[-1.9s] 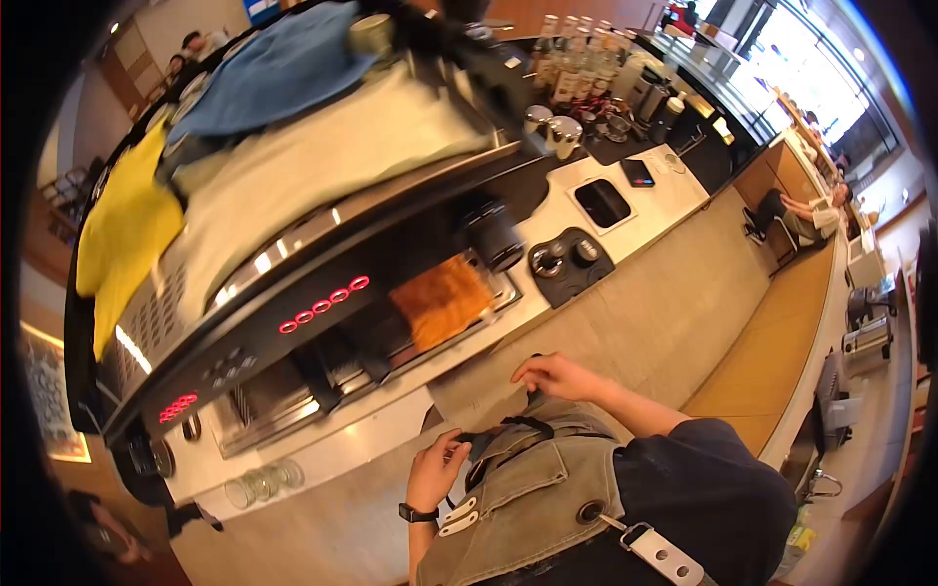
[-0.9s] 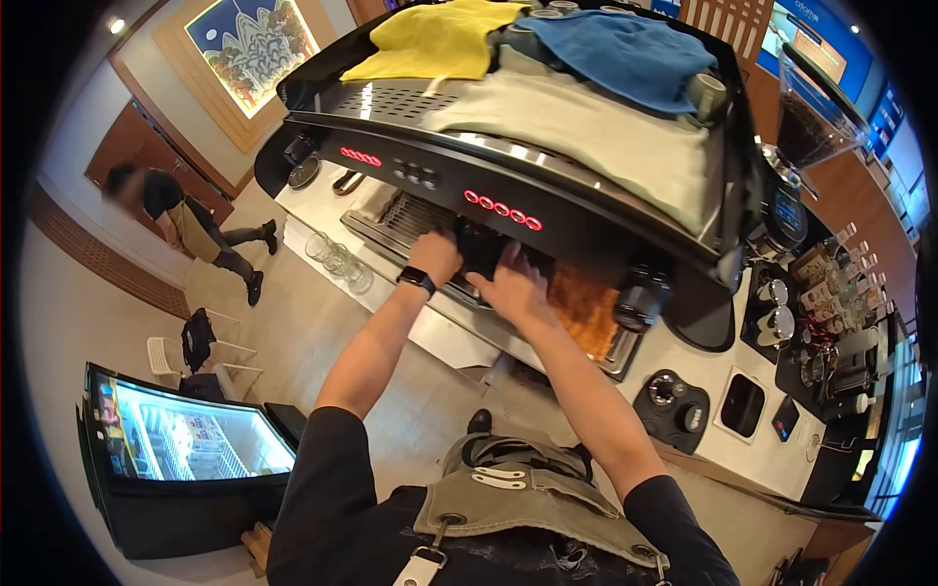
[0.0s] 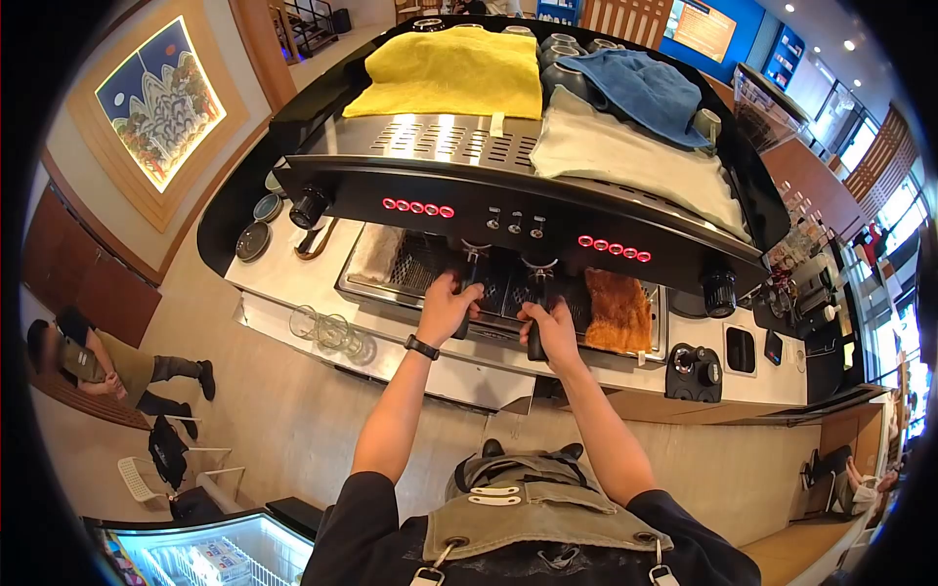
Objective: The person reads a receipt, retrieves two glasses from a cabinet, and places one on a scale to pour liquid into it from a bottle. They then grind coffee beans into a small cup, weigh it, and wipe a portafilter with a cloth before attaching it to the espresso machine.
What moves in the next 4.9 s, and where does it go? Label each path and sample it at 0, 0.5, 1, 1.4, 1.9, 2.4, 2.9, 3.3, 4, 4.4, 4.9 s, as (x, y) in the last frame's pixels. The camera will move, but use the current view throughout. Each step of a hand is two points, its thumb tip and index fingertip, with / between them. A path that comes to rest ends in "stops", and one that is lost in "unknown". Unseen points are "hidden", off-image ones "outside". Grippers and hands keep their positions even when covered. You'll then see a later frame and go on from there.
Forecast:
black-handled portafilter: (538, 300) (534, 277) (532, 302) (532, 302) (532, 302) (532, 302) (532, 302) (532, 302) hidden hidden hidden
black-handled portafilter: (471, 281) (486, 269) (482, 288) (482, 288) (482, 288) (482, 288) (482, 288) (482, 288) hidden hidden hidden
small steel dosing cup: hidden hidden hidden hidden hidden hidden hidden (817, 303) (779, 276) (788, 272) (789, 334)
left hand: (481, 285)/(469, 281) (495, 278)/(477, 269) (411, 248)/(410, 239) (410, 222)/(406, 211) (429, 208)/(426, 207) (428, 296)/(429, 285) (565, 436)/(573, 424) (736, 441)/(739, 429) (763, 282)/(775, 281) (779, 275)/(786, 263) (787, 349)/(783, 332)
right hand: (525, 303)/(531, 304) (523, 283)/(541, 278) (601, 295)/(610, 286) (610, 252)/(618, 246) (605, 245)/(610, 236) (604, 311)/(619, 288) (641, 376)/(641, 370) (724, 434)/(721, 442) (769, 345)/(788, 344) (769, 357)/(788, 349) (779, 374)/(792, 358)

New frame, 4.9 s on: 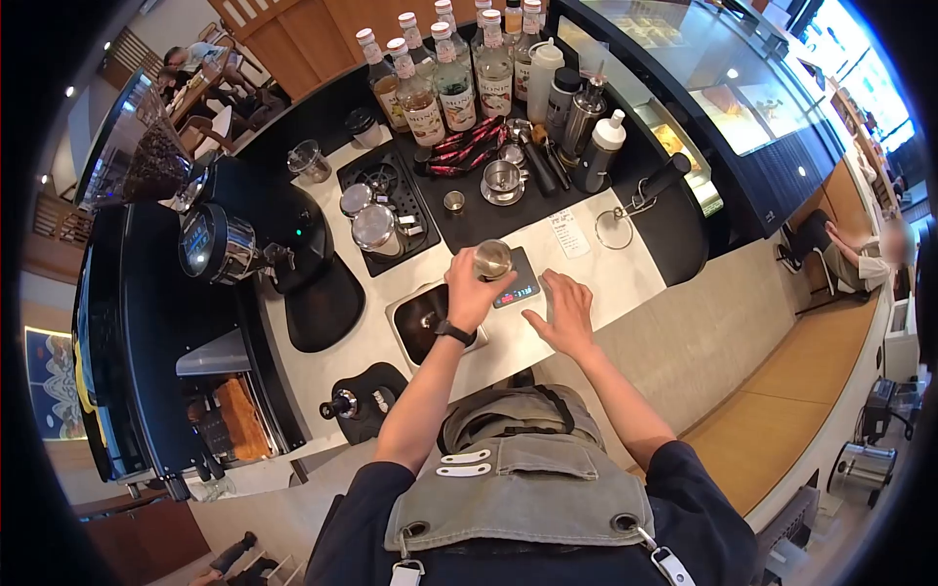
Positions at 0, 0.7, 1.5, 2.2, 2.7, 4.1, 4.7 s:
small steel dosing cup: (492, 261) (505, 265) (505, 265) (505, 265) (505, 265) (314, 244) (309, 249)
left hand: (514, 279)/(491, 255) (452, 377)/(437, 352) (333, 420)/(335, 411) (328, 432)/(332, 424) (324, 433)/(327, 423) (279, 273)/(250, 267) (276, 272)/(247, 267)
right hand: (530, 316)/(548, 275) (537, 316)/(536, 286) (536, 332)/(567, 300) (532, 342)/(555, 316) (532, 329)/(555, 300) (197, 280)/(188, 247) (409, 360)/(413, 357)

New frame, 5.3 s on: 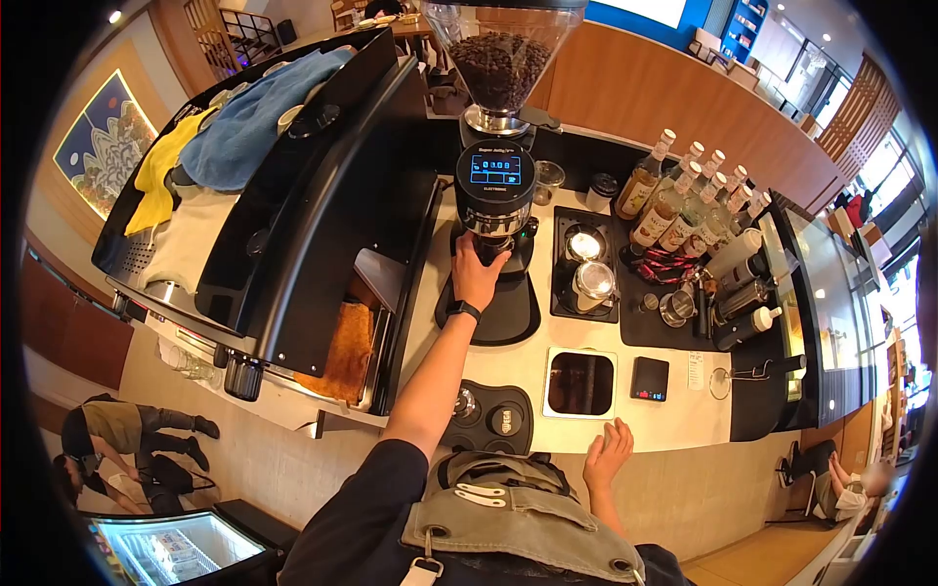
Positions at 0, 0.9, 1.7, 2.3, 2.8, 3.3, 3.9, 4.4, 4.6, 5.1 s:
right hand: (600, 439)/(609, 426) (600, 439)/(608, 426) (602, 437)/(609, 427) (549, 133)/(556, 116) (597, 202)/(605, 190) (597, 434)/(602, 420) stops

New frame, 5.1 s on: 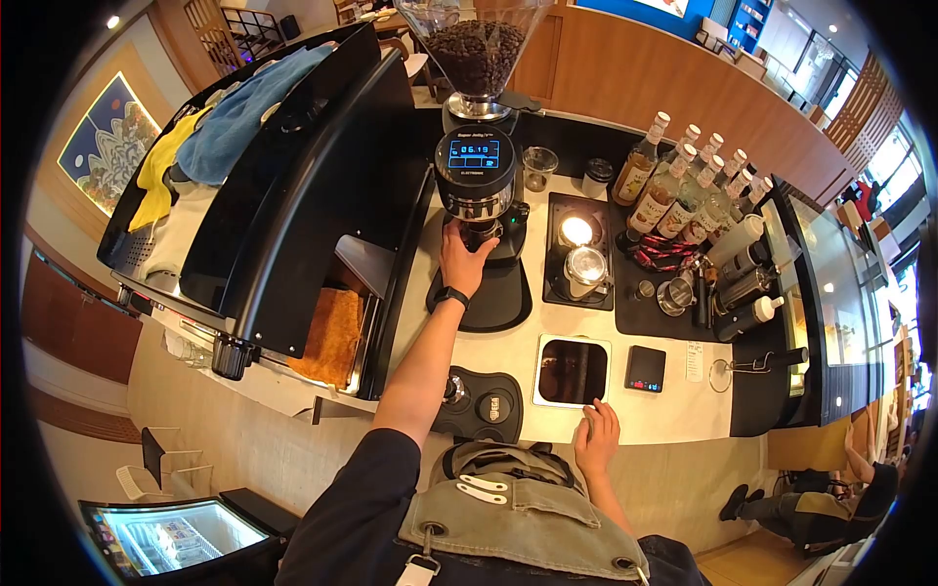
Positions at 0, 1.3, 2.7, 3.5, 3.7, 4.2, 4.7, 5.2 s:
small steel dosing cup: (475, 234) (475, 234) (637, 419) (662, 363) stops
left hand: (495, 240)/(463, 218) (494, 241)/(465, 215) (519, 464)/(513, 438) (518, 459)/(515, 434) (534, 458)/(532, 435) (566, 453)/(564, 431) stops
right hand: (587, 423)/(588, 410) (587, 423)/(588, 411) (618, 423)/(641, 407) (671, 396)/(718, 375) (692, 421)/(729, 406) (698, 420)/(705, 420) (697, 406)/(704, 402) (650, 388)/(687, 358)

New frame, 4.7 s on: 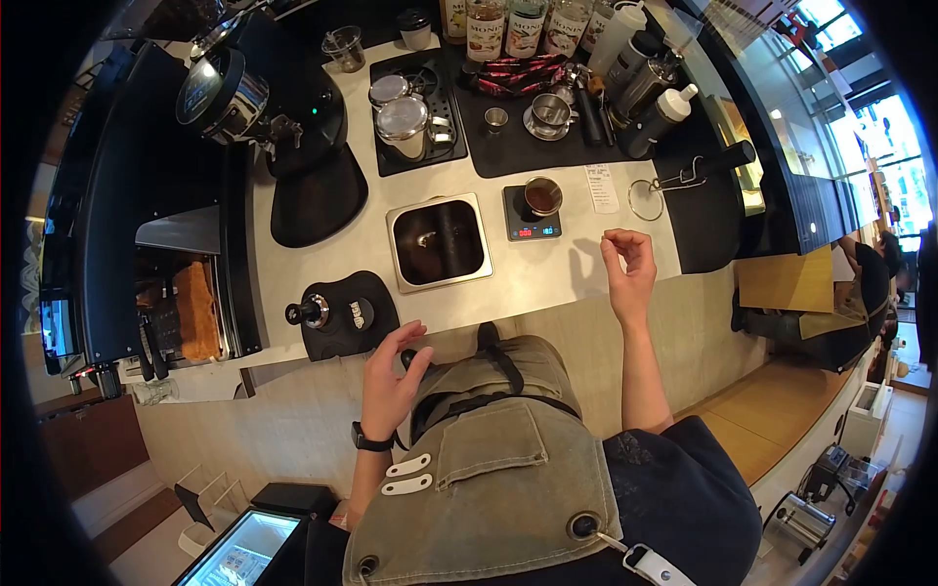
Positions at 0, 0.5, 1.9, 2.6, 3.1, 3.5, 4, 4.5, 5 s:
black-handled portafilter: hidden hidden (150, 353) (191, 411) (230, 420) (215, 422) (175, 414) (177, 394) (188, 389)
orange cloth: (195, 311) (195, 311) (195, 311) (195, 311) (195, 311) (195, 311) (189, 312) (182, 387) (197, 384)
small steel dosing cup: (542, 198) (542, 198) (364, 409) (298, 414) (566, 268) (551, 264) stops
left hand: (429, 352)/(418, 324) (424, 356)/(412, 328) (142, 345)/(152, 344) (198, 429)/(198, 419) (237, 435)/(241, 430) (225, 437)/(230, 436) (185, 429)/(185, 423) (197, 420)/(178, 407) (204, 418)/(187, 401)
right hand: (606, 243)/(616, 237) (530, 235)/(574, 184) (349, 414)/(371, 391) (293, 425)/(297, 394) (543, 271)/(587, 258) (529, 272)/(574, 262) (188, 337)/(187, 327) (173, 412)/(174, 399) (190, 414)/(183, 402)

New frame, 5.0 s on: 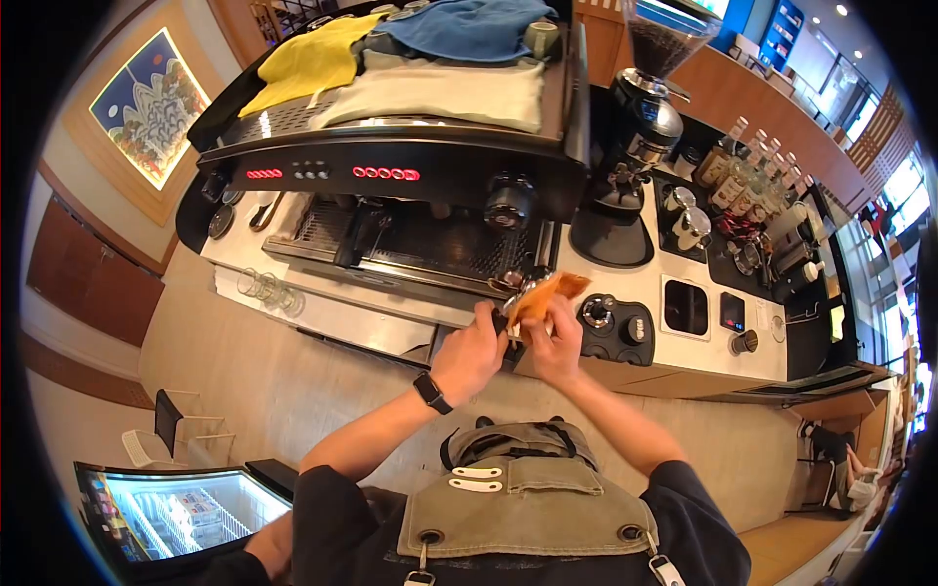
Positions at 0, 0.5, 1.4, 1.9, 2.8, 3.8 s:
black-handled portafilter: (510, 297) (590, 297) (535, 328) (410, 333) (365, 324) (401, 214)
orange cloth: (545, 297) (586, 331) (539, 364) (467, 324) (433, 333) (493, 380)
left hand: (501, 336)/(486, 309) (559, 329)/(548, 301) (512, 367)/(500, 348) (415, 365)/(406, 351) (383, 353)/(387, 358) (409, 215)/(398, 225)
right hand: (522, 318)/(527, 301) (602, 323)/(599, 313) (551, 342)/(551, 330) (467, 329)/(463, 323) (414, 326)/(407, 319) (505, 377)/(492, 358)

